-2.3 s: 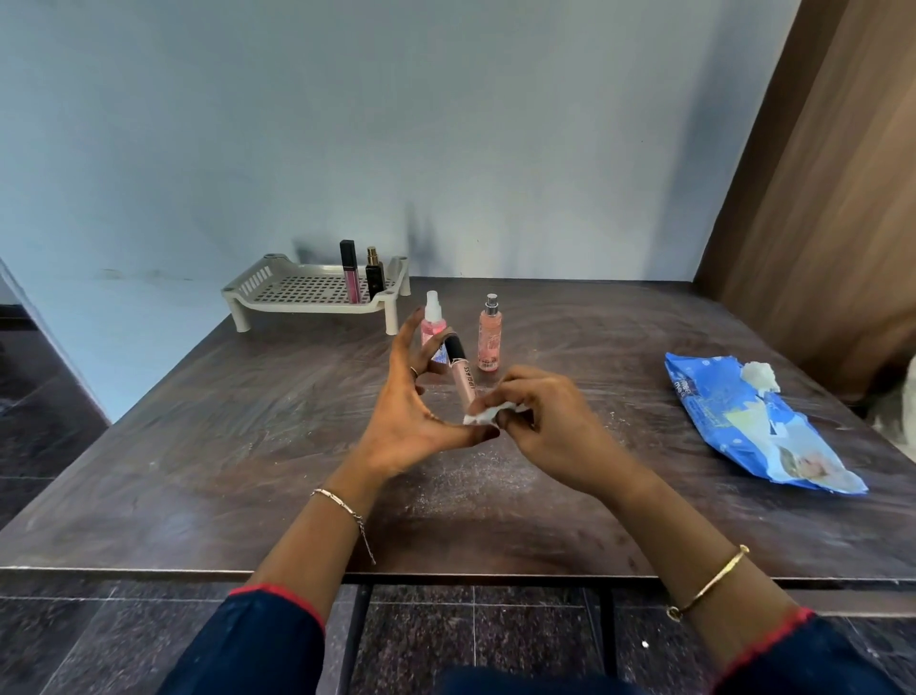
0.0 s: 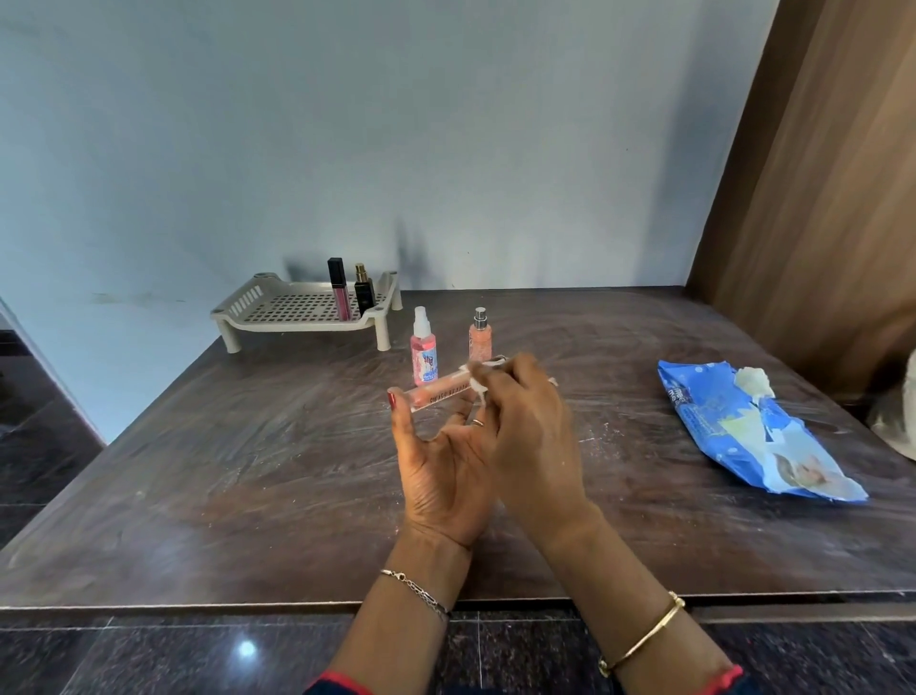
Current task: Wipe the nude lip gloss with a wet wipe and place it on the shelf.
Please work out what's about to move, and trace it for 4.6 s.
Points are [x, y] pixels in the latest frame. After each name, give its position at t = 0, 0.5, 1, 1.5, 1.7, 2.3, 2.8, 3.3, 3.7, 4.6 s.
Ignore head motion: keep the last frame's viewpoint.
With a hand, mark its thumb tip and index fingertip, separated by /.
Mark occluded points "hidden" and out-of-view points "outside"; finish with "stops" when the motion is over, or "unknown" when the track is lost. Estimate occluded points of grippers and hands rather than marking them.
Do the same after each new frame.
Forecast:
nude lip gloss tube with black cap: hidden hidden [493, 391] [505, 418] [482, 397] [502, 407] [507, 411] [502, 408] [492, 412] [473, 402]
white wet wipe: [477, 378] [499, 371] [506, 405] [497, 380] [493, 422] [499, 373] [510, 378] [506, 390] [483, 370] [485, 450]
right hand: [485, 406]/[472, 366] [516, 378]/[503, 350] [527, 422]/[488, 404] [511, 403]/[488, 387] [504, 466]/[484, 458] [486, 395]/[489, 392] [494, 377]/[507, 372] [499, 376]/[482, 378] [491, 400]/[485, 368] [508, 458]/[476, 443]

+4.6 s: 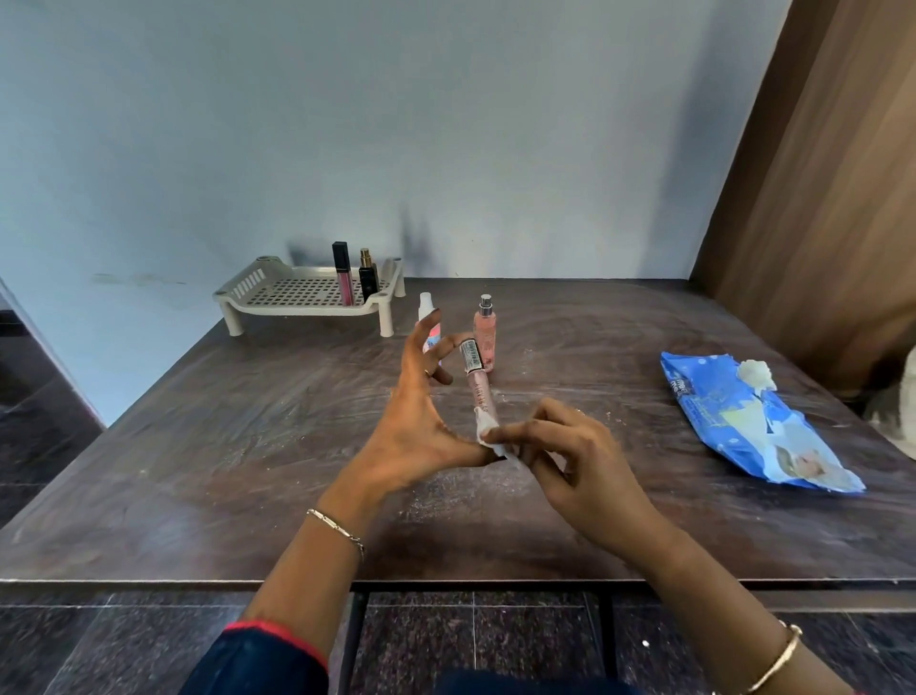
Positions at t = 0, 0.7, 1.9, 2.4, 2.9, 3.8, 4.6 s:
nude lip gloss tube with black cap: [479, 387] [476, 367] hidden hidden [503, 393] [467, 367] [497, 364]
white wet wipe: [491, 434] [466, 376] [524, 362] [514, 361] [502, 367] [478, 388] [528, 367]
left hand: [501, 458]/[441, 314] [475, 376]/[506, 366] unknown
right hand: [514, 443]/[483, 427] [475, 386]/[469, 358] [525, 381]/[525, 363] [517, 383]/[517, 360] [526, 365]/[498, 357] [478, 392]/[482, 359] [536, 366]/[537, 364]

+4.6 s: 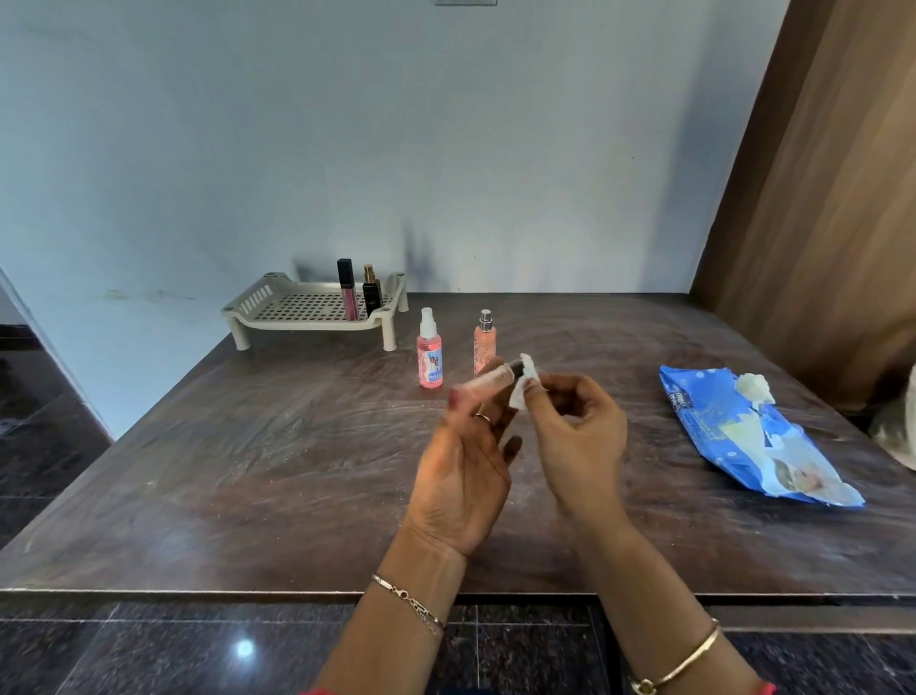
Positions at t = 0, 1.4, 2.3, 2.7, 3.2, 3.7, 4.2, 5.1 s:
nude lip gloss tube with black cap: [494, 378] [472, 372] [477, 388] [469, 388] [477, 382] [459, 384] [337, 328] [320, 291]
white wet wipe: [524, 381] [520, 404] [518, 358] [476, 369] [490, 363] [477, 356] [376, 371] [342, 350]
left hand: [483, 389]/[511, 373] [462, 357]/[452, 337] [493, 385]/[476, 356] [485, 382]/[477, 367] [485, 390]/[472, 371] [469, 392]/[458, 377] [340, 293]/[324, 290] [323, 269]/[310, 263]
right hand: [532, 380]/[533, 378] [496, 410]/[507, 407] [529, 352]/[519, 359] [483, 365]/[479, 350] [496, 364]/[495, 355] [470, 351]/[473, 348] [371, 367]/[374, 366] [341, 342]/[344, 342]

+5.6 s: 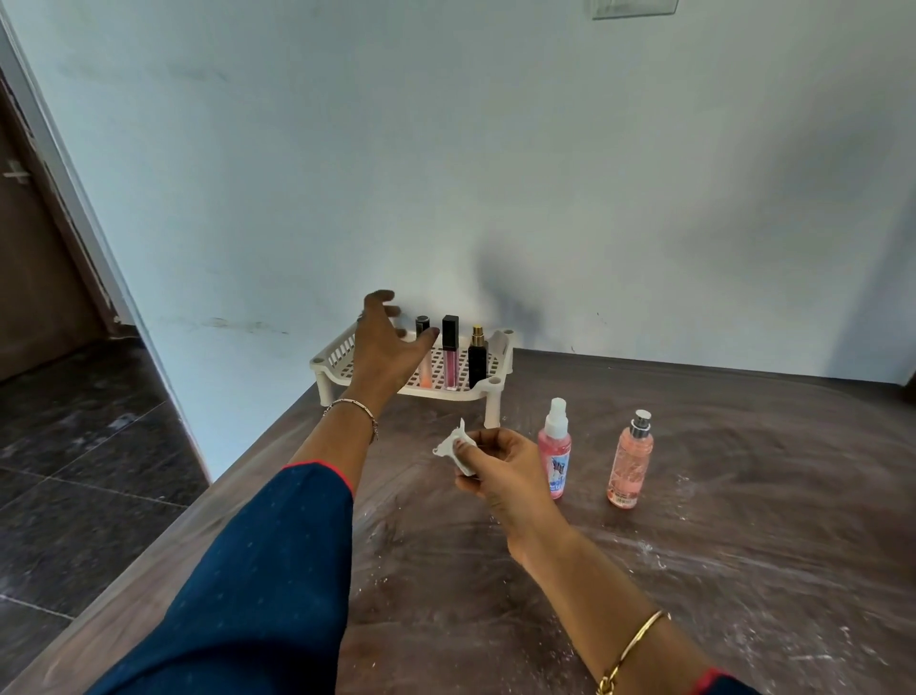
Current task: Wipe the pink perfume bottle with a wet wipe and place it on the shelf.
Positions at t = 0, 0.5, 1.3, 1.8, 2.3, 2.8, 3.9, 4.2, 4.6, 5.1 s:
white wet wipe: [457, 449] [547, 510] [706, 553] [817, 636] [693, 623] outside [751, 683] [759, 678] outside outside
pink perfume bottle with silver top: [630, 463] [630, 463] [653, 478] [730, 670] outside [731, 673] outside outside outside outside
left hand: [438, 328]/[395, 295] [602, 359]/[602, 357] [661, 419]/[661, 414] [698, 560]/[713, 540] [715, 575]/[722, 557] [726, 577]/[740, 565] [807, 633]/[747, 598] [834, 647]/[762, 611] [852, 639]/[767, 604] [807, 631]/[752, 592]
right hand: [456, 437]/[458, 435] [545, 495]/[546, 495] [710, 544]/[711, 535] [840, 635]/[837, 632] [739, 654]/[719, 610] outside outside outside/[751, 693] outside outside

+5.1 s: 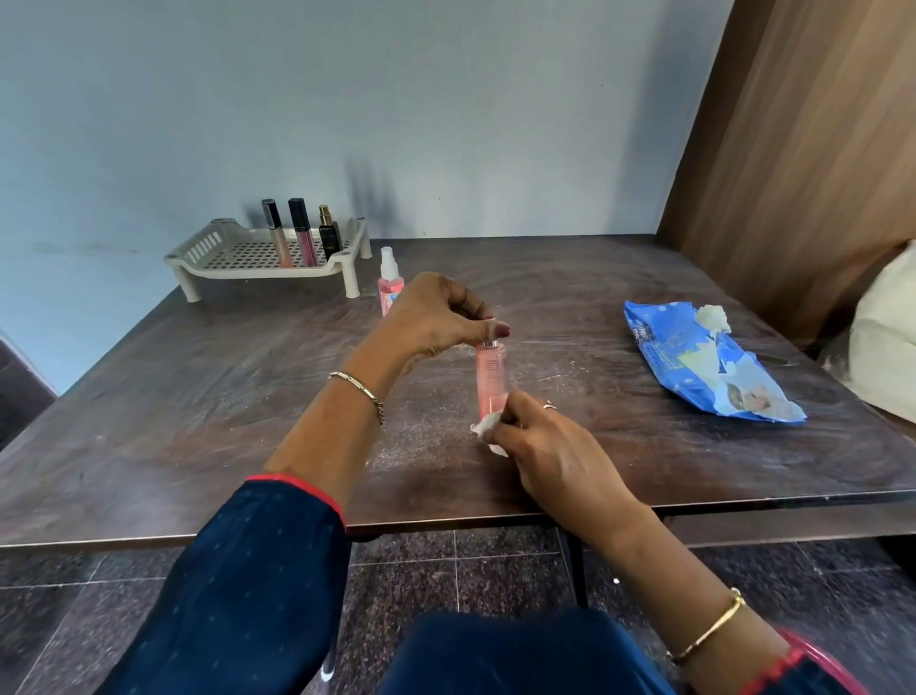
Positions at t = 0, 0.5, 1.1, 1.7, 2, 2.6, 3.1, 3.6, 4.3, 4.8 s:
white wet wipe: [488, 428] [450, 397] [426, 352] [412, 347] [411, 409] [395, 403] [416, 325] [406, 349] [468, 382] [469, 373]
pink perfume bottle with silver top: [491, 380] [455, 375] [442, 391] [422, 389] [410, 378] [397, 382] [418, 375] [436, 364] [454, 334] [427, 312]
left hand: [510, 332]/[491, 326] [446, 338]/[461, 322] [441, 329]/[446, 315] [421, 332]/[434, 320] [407, 333]/[422, 320] [395, 338]/[405, 319] [398, 320]/[411, 284] [408, 309]/[412, 263] [452, 292]/[455, 252] [452, 334]/[439, 301]
right hand: [504, 446]/[491, 434] [470, 413]/[453, 399] [449, 382]/[429, 358] [435, 363]/[418, 350] [428, 431]/[414, 417] [417, 421]/[402, 408] [421, 341]/[422, 329] [446, 348]/[428, 338] [472, 348]/[458, 365] [447, 355]/[450, 364]

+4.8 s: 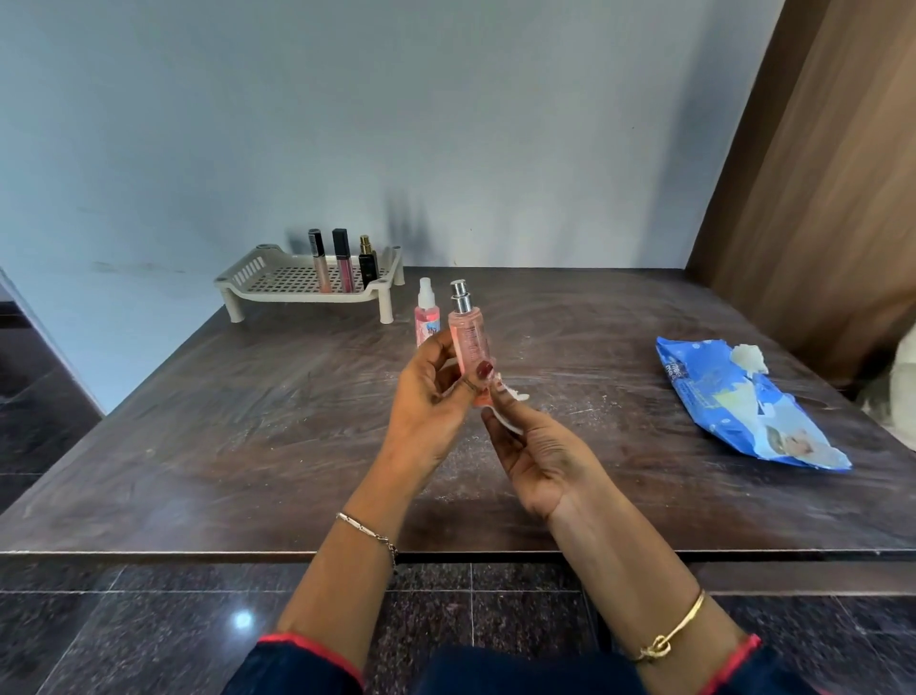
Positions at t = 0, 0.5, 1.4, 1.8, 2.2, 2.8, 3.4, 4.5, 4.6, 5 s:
white wet wipe: [508, 406] [459, 366] [468, 342] [457, 422] [466, 362] [466, 356] [452, 403] [439, 383] [447, 420] [437, 375]
pink perfume bottle with silver top: [469, 344] [481, 353] [473, 390] [453, 389] [466, 395] [472, 394] [455, 400] [434, 399] [423, 398] [432, 389]
left hand: [493, 367]/[480, 333] [489, 413]/[486, 374] [466, 366]/[499, 362] [451, 361]/[476, 385] [456, 365]/[490, 360] [464, 374]/[490, 366] [442, 367]/[478, 375] [421, 363]/[463, 359] [412, 362]/[450, 361] [411, 358]/[463, 356]
right hand: [488, 386]/[489, 396] [469, 398]/[459, 377] [497, 362]/[474, 331] [474, 451]/[450, 426] [478, 384]/[462, 357] [482, 380]/[463, 352] [476, 422]/[455, 406] [464, 410]/[435, 381] [469, 441]/[443, 413] [432, 421]/[432, 361]

